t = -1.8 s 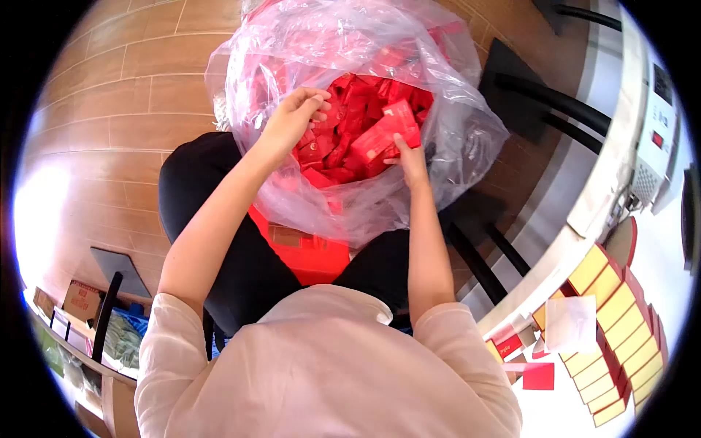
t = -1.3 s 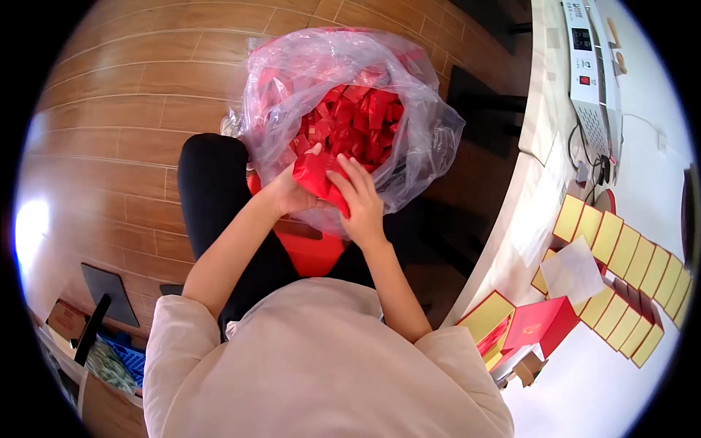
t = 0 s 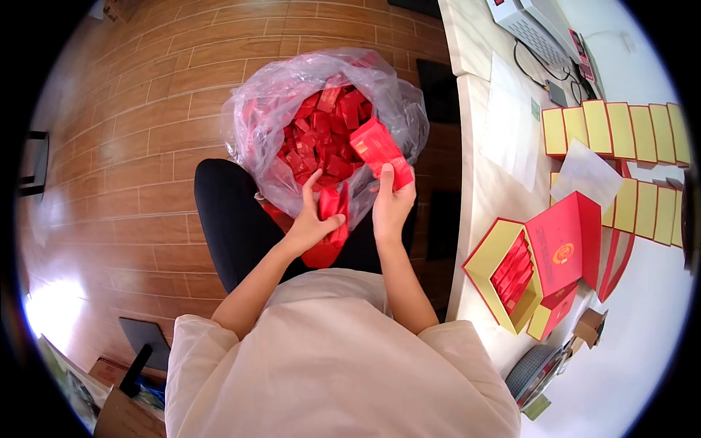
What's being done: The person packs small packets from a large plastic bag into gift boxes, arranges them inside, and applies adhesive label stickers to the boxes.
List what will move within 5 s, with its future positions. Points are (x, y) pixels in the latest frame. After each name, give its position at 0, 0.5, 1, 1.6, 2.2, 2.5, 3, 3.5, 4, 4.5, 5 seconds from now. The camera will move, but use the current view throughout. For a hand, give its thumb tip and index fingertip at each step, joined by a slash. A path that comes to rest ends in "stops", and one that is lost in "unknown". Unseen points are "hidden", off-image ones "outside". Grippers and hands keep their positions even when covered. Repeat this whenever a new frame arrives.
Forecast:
bunch of red foil packets: (357, 184) (309, 206) (316, 206) (307, 201) (297, 186) (293, 182) (305, 183) (519, 286) (542, 308) (520, 310) (516, 311)
left hand: (344, 222)/(319, 168) (311, 196)/(314, 183) (335, 225)/(319, 178) (312, 187)/(315, 176) (302, 164)/(304, 169) (291, 156)/(300, 166) (311, 172)/(308, 163) (528, 323)/(560, 260) (555, 317)/(566, 288) (549, 303)/(545, 289) (546, 300)/(541, 291)
right hand: (385, 165)/(384, 165) (343, 226)/(331, 207) (319, 208)/(323, 188) (360, 158)/(357, 154) (320, 154)/(341, 139) (322, 146)/(335, 136) (325, 208)/(317, 176) (542, 301)/(566, 270) (568, 313)/(569, 297) (552, 302)/(542, 298) (546, 305)/(540, 296)

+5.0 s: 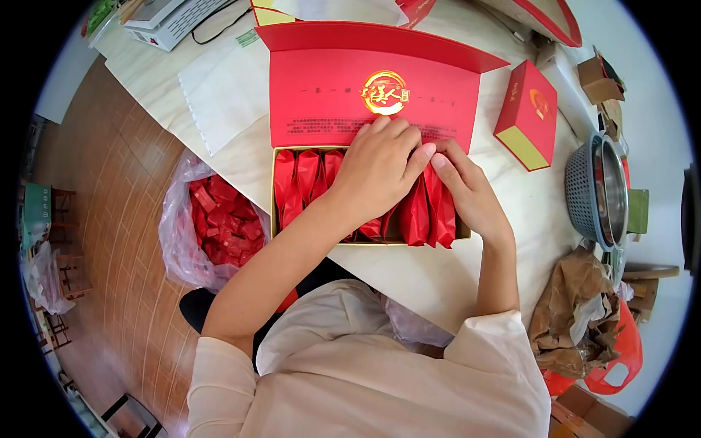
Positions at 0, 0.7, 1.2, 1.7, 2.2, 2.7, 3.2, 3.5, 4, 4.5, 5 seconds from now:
bunch of red foil packets: (423, 199) (382, 198) (325, 199) stops
bunch of red foil packets: hidden hidden hidden hidden hidden hidden (210, 208) (205, 230) (195, 250) (198, 243) (196, 260)
red and gold gift box with hinged lid: (372, 148) (370, 148) (331, 141) stops
left hand: (426, 152)/(410, 150) (267, 180)/(256, 147) (258, 202)/(261, 164) (166, 242)/(170, 234) (164, 238)/(168, 232) (168, 239)/(173, 233) (171, 240)/(176, 235) (175, 253)/(184, 246) (182, 276)/(185, 268) (191, 293)/(190, 287) (184, 280)/(187, 272)
right hand: (437, 156)/(429, 151) (403, 164)/(418, 158) (353, 145)/(383, 119) (182, 223)/(177, 207) (219, 205)/(211, 177) (222, 192)/(213, 173) (210, 204)/(208, 194) (205, 227)/(208, 219) (196, 236)/(196, 231) (197, 228)/(193, 228) (195, 250)/(197, 242)

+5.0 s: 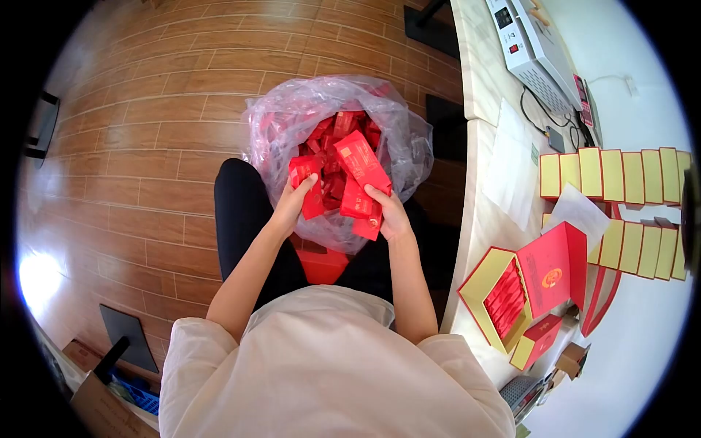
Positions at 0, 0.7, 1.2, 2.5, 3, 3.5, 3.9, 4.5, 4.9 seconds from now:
bunch of red foil packets: (348, 184) (342, 184) (346, 186) (358, 177) (350, 186) (356, 195) (342, 203) (348, 216) (368, 272)
left hand: (313, 175)/(314, 169) (330, 165)/(334, 162) (321, 157)/(337, 157) (351, 191)/(343, 169) (315, 176)/(312, 167) (355, 199)/(332, 143) (325, 190)/(323, 178) (352, 222)/(331, 182) (364, 272)/(355, 232)
right hand: (369, 185)/(365, 176) (347, 195)/(348, 179) (355, 200)/(341, 192) (375, 184)/(378, 173) (373, 195)/(370, 190) (349, 212)/(342, 210) (397, 195)/(371, 198) (367, 228)/(362, 226) (378, 259)/(373, 237)

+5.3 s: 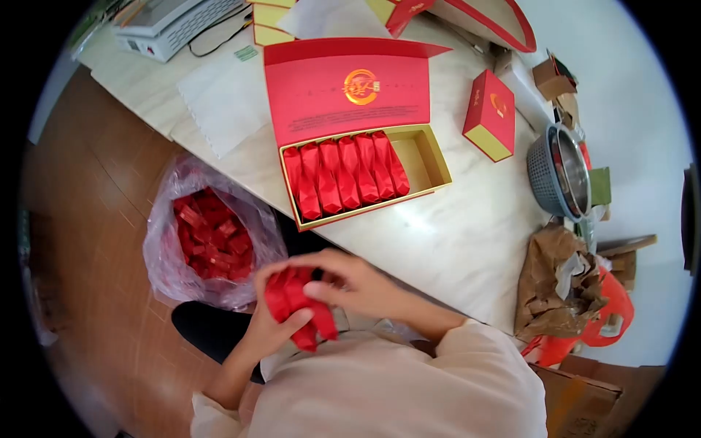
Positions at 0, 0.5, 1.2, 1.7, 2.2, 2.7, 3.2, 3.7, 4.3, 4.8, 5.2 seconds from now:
bunch of red foil packets: (299, 304) (434, 149) (406, 176) stops
pair of red foil packets: hidden hidden hidden hidden hidden (210, 241) (171, 274) (200, 304) (211, 306) (221, 286) (303, 192)
left hand: (310, 312)/(282, 263) (439, 124)/(416, 106) (412, 144)/(403, 129) (172, 266)/(172, 261) (160, 277)/(161, 273) (161, 274)/(164, 268) (160, 284)/(149, 278) (160, 313)/(168, 302) (232, 316)/(186, 294) (217, 284)/(186, 258) (242, 234)/(271, 149)
right hand: (309, 291)/(294, 263) (457, 110)/(438, 106) (417, 145)/(418, 124) (199, 247)/(192, 242) (206, 238)/(188, 228) (202, 239)/(202, 231) (177, 278)/(177, 278) (198, 284)/(194, 292) (205, 324)/(182, 306) (211, 257)/(206, 248) (293, 219)/(320, 169)

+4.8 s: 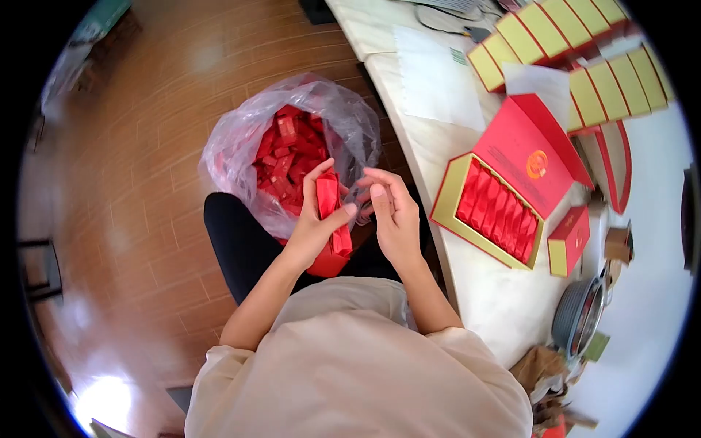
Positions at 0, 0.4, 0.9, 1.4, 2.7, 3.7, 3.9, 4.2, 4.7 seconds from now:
pair of red foil packets: (333, 212) (512, 206) (575, 253) (546, 241) (527, 246) stops
left hand: (354, 210)/(330, 162) (519, 206)/(515, 163) (541, 240)/(540, 239) (537, 235)/(536, 232) (548, 219)/(548, 216) (525, 251)/(540, 233) stops
right hand: (377, 184)/(367, 173) (499, 217)/(530, 202) (577, 251)/(602, 251) (548, 245)/(566, 232) (548, 212)/(554, 211) (555, 396)/(556, 392) (542, 377)/(544, 377) (538, 367)/(541, 367) (537, 367)/(539, 367)

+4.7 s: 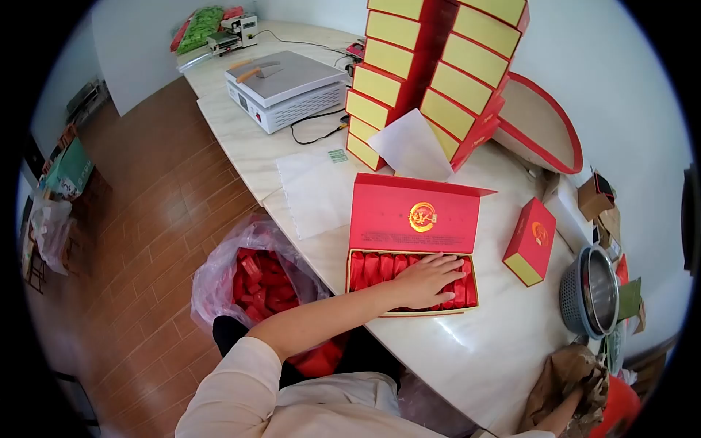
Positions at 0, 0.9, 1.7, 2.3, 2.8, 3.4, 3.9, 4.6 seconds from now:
translucent sheet with red logo: hidden hidden hidden hidden (573, 383) (602, 345) (414, 286) (414, 284)
right hand: (572, 365)/(577, 364) (574, 367)/(577, 366) (571, 371)/(573, 371) (572, 376)/(574, 376) (587, 382)/(584, 389) (592, 347)/(604, 333) (372, 314)/(370, 290) (407, 306)/(406, 286)

